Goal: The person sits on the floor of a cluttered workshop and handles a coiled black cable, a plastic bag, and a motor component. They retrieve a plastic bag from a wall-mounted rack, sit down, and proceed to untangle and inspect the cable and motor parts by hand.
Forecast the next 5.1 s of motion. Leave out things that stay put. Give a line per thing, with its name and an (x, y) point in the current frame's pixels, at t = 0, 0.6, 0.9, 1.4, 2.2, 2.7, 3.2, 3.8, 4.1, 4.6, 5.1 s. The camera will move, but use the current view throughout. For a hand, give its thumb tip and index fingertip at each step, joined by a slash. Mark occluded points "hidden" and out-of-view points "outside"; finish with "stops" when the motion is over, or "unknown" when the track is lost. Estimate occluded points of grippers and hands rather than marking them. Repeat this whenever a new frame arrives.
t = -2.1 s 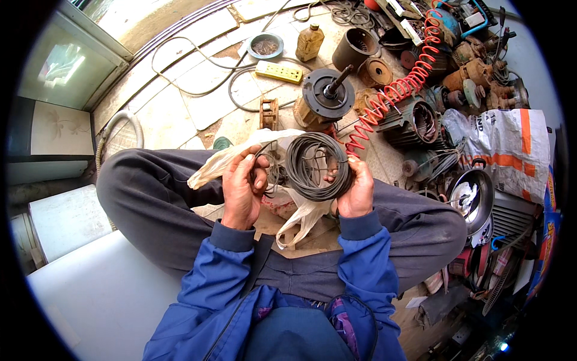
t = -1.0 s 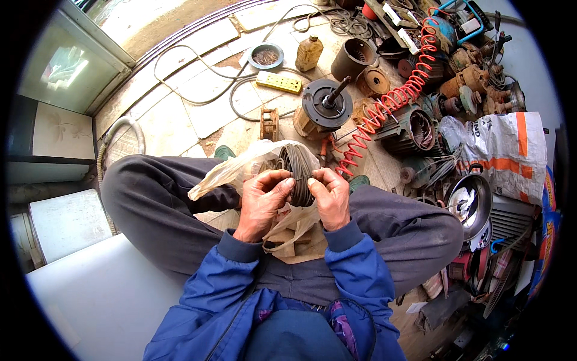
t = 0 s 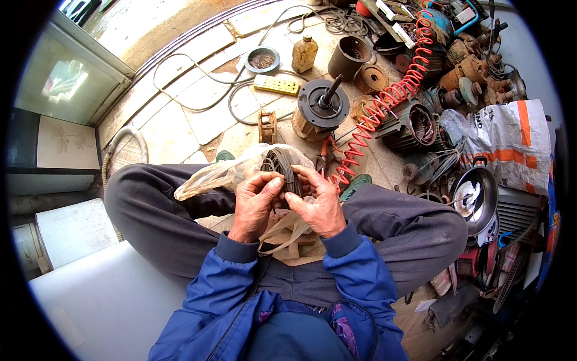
coiled bundle of black rubber rings: (284, 176) (291, 185) (291, 185) (288, 183) (294, 175) (297, 181) (293, 181) (292, 182) (292, 183) (294, 184) (290, 183)
left hand: (278, 182)/(281, 175) (288, 186)/(286, 176) (285, 181)/(280, 177) (283, 182)/(281, 183) (283, 184)/(283, 191) (277, 188)/(283, 166) (287, 187)/(285, 181) (274, 181)/(275, 169) (281, 188)/(285, 174) (286, 188)/(284, 180) (275, 175)/(281, 178)
right hand: (289, 196)/(293, 168) (298, 192)/(295, 174) (300, 190)/(298, 173) (293, 188)/(304, 169) (289, 194)/(290, 186) (307, 179)/(299, 175) (300, 185)/(295, 177) (301, 187)/(296, 176) (301, 186)/(295, 177) (296, 191)/(292, 179) (296, 193)/(291, 179)

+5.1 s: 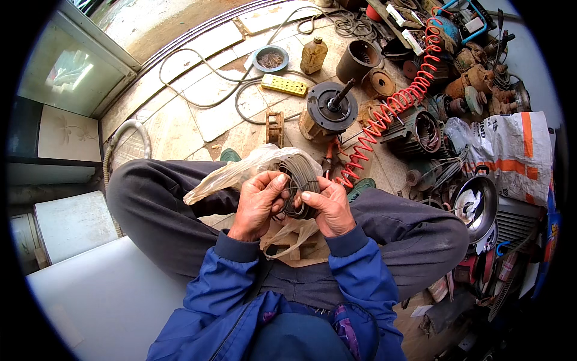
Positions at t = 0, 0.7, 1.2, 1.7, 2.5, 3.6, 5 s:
coiled bundle of black rubber rings: (298, 185) (301, 183) (299, 179) (295, 180) (297, 184) (297, 183) (327, 176)
left hand: (283, 176)/(289, 179) (293, 187)/(292, 181) (302, 193)/(300, 179) (294, 187)/(295, 178) (289, 188)/(294, 184) (280, 174)/(288, 181) (237, 161)/(248, 159)
right hand: (304, 195)/(299, 181) (302, 194)/(299, 178) (310, 191)/(297, 180) (299, 194)/(295, 188) (308, 189)/(304, 191) (313, 179)/(312, 187) (354, 167)/(344, 169)

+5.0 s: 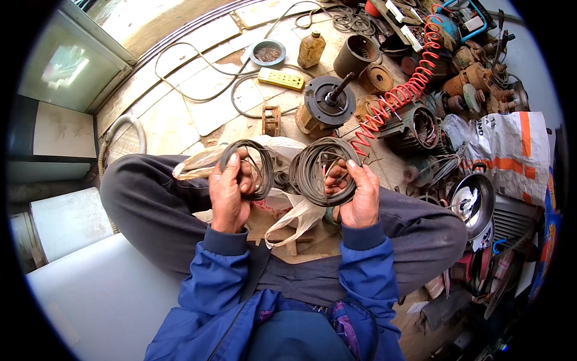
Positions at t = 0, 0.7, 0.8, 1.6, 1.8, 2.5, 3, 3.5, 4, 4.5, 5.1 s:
coiled bundle of black rubber rings: (325, 171) (333, 169) (331, 169) (338, 168) (342, 167) (338, 175) (338, 177) (344, 164) (329, 189) (295, 185) (287, 186)
smaller coil of black rubber rings: (247, 170) (266, 178) (266, 179) (275, 177) (271, 177) (265, 177) (244, 182) (272, 172) (259, 172) hidden hidden
left hand: (233, 154)/(244, 153) (275, 165)/(278, 163) (277, 166)/(279, 165) (255, 158)/(276, 159) (244, 159)/(266, 156) (272, 184)/(278, 164) (242, 178)/(244, 151) (266, 150)/(274, 132) (259, 145)/(267, 132) (312, 204)/(309, 161) (305, 204)/(299, 163)
right hand: (352, 162)/(342, 163) (341, 174)/(347, 162) (345, 174)/(353, 161) (350, 170)/(357, 162) (352, 169)/(360, 161) (342, 175)/(354, 160) (345, 175)/(355, 162) (349, 163)/(359, 152) (364, 192)/(350, 179) (327, 196)/(306, 187) (313, 196)/(301, 168)

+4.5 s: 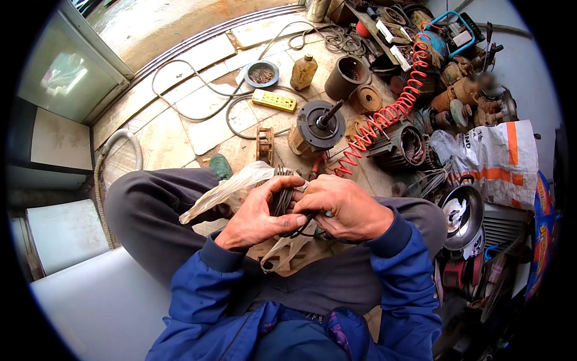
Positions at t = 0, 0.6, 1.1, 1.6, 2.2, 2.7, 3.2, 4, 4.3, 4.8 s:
coiled bundle of black rubber rings: (290, 206) (283, 207) (256, 183) (244, 166) (246, 163) (248, 176) (215, 177) (218, 156) (200, 156) (198, 158)
single thin black rubber ring: hidden hidden hidden hidden hidden (251, 38) (343, 158) (282, 188) (266, 195) (271, 196)
left hand: (306, 222)/(302, 183) (300, 223)/(293, 185) (273, 198)/(262, 175) (252, 169)/(245, 170) (256, 165)/(248, 167) (261, 192)/(241, 177) (190, 176)/(172, 144) (190, 135)/(195, 109) (172, 135)/(176, 111) (175, 139)/(178, 115)
right hand: (319, 215)/(300, 208) (307, 215)/(295, 191) (271, 79)/(271, 80) (260, 79)/(262, 76) (262, 74)/(266, 75) (260, 35)/(262, 39) (342, 148)/(338, 149) (274, 195)/(273, 191) (277, 191)/(273, 190) (280, 199)/(277, 182)

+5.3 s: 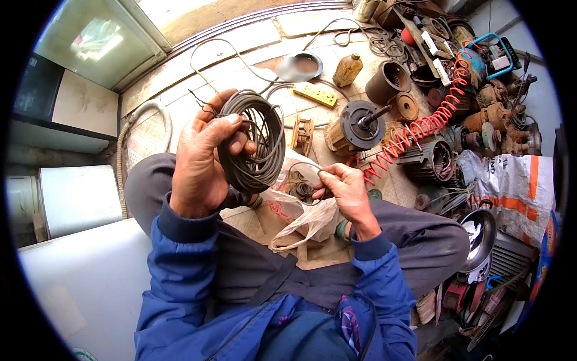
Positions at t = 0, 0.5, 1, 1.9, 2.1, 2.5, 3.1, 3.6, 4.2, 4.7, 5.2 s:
coiled bundle of black rubber rings: (251, 142) (257, 147) (264, 149) (270, 146) (272, 146) (274, 146) (275, 146) (273, 143) (301, 187) (309, 204) (314, 209)
single thin black rubber ring: (307, 183) (333, 166) (400, 116) (359, 125) (359, 124) (359, 126) (359, 128) (362, 127) (357, 169) (330, 200) (335, 198)
left hand: (234, 116)/(238, 94) (245, 125)/(242, 102) (250, 127)/(247, 104) (256, 128)/(250, 106) (257, 128)/(250, 107) (260, 126)/(252, 108) (263, 128)/(255, 107) (261, 127)/(251, 106) (307, 177)/(309, 167) (328, 209)/(326, 202) (323, 208)/(320, 206)
right hand: (323, 174)/(318, 175) (363, 158)/(354, 160) (402, 115)/(398, 115) (375, 123)/(378, 124) (375, 121)/(377, 123) (377, 122)/(378, 123) (375, 131)/(377, 135) (384, 126)/(383, 130) (383, 156)/(387, 151) (341, 207)/(338, 195) (353, 204)/(351, 186)

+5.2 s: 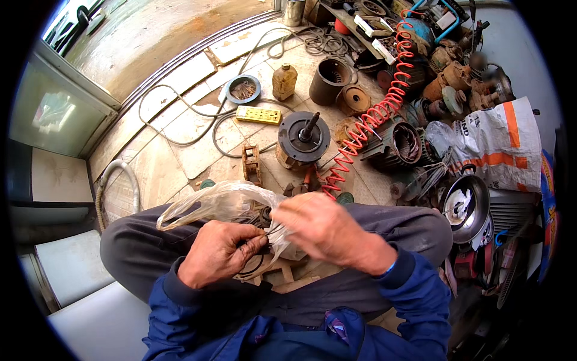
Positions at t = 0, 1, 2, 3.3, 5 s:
coiled bundle of black rubber rings: (256, 244) (249, 238) (248, 236) (253, 228) (249, 219)
single thin black rubber ring: (273, 229) (288, 218) (317, 125) (304, 134) (306, 140)
left hand: (264, 241)/(262, 239) (255, 230)/(254, 231) (254, 229)/(258, 224) (261, 224)/(262, 217) (259, 219)/(257, 208)
right hand: (295, 230)/(285, 214) (319, 209)/(314, 203) (333, 113)/(331, 113) (324, 127)/(319, 126) (309, 156)/(312, 157)

